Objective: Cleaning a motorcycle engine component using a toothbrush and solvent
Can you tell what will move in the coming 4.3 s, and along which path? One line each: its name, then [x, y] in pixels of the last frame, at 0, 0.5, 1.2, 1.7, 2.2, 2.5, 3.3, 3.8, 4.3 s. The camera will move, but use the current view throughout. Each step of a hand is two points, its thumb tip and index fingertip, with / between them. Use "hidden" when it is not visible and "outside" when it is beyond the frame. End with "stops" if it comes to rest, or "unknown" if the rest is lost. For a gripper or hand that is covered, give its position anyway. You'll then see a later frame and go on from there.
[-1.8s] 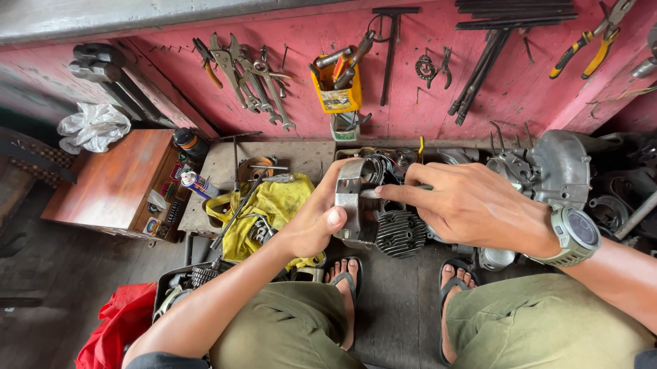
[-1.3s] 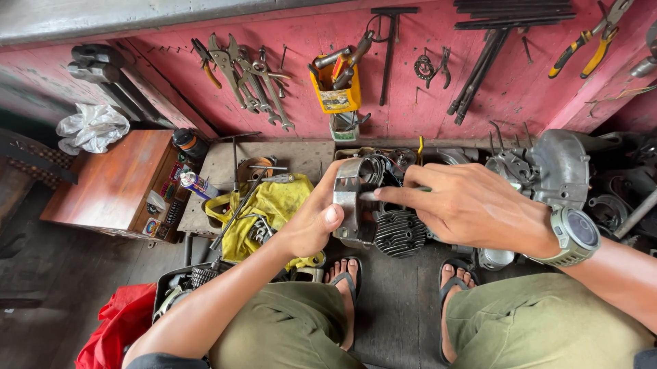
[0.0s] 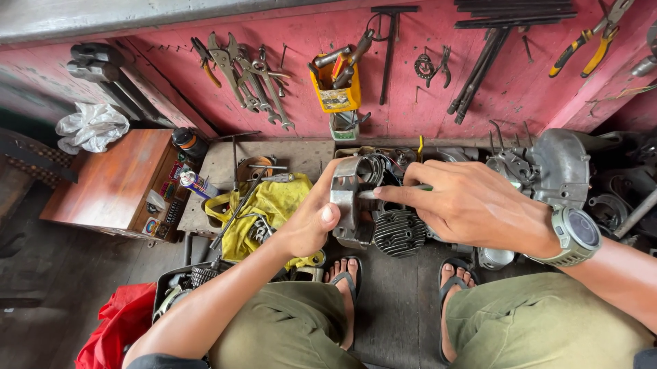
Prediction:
right hand: [423, 205]/[372, 189] [418, 208]/[371, 197] [421, 204]/[373, 192] [421, 209]/[371, 197] [420, 210]/[373, 199] [419, 211]/[373, 199] [423, 207]/[373, 194] [424, 204]/[374, 190] [420, 213]/[375, 203]

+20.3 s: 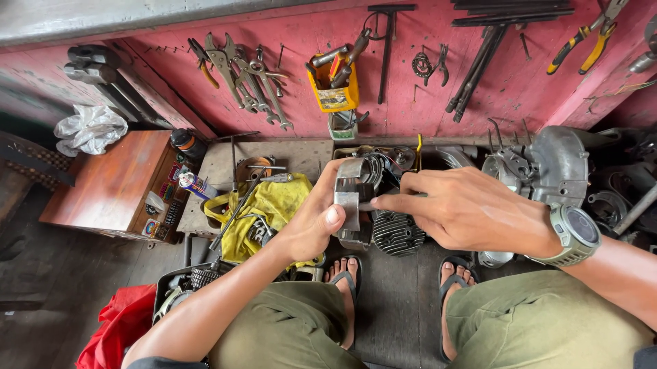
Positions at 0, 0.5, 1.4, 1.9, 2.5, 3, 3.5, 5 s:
left hand: [337, 210]/[364, 170] [337, 211]/[364, 168] [337, 210]/[364, 168] [338, 213]/[364, 168] [342, 214]/[365, 168] [337, 212]/[364, 168] [343, 214]/[364, 171] [351, 233]/[361, 144]
right hand: [416, 212]/[372, 203] [419, 205]/[373, 191] [422, 203]/[373, 187] [419, 209]/[371, 200] [420, 208]/[376, 202] [417, 204]/[372, 192] [420, 202]/[374, 186] [407, 208]/[373, 197]

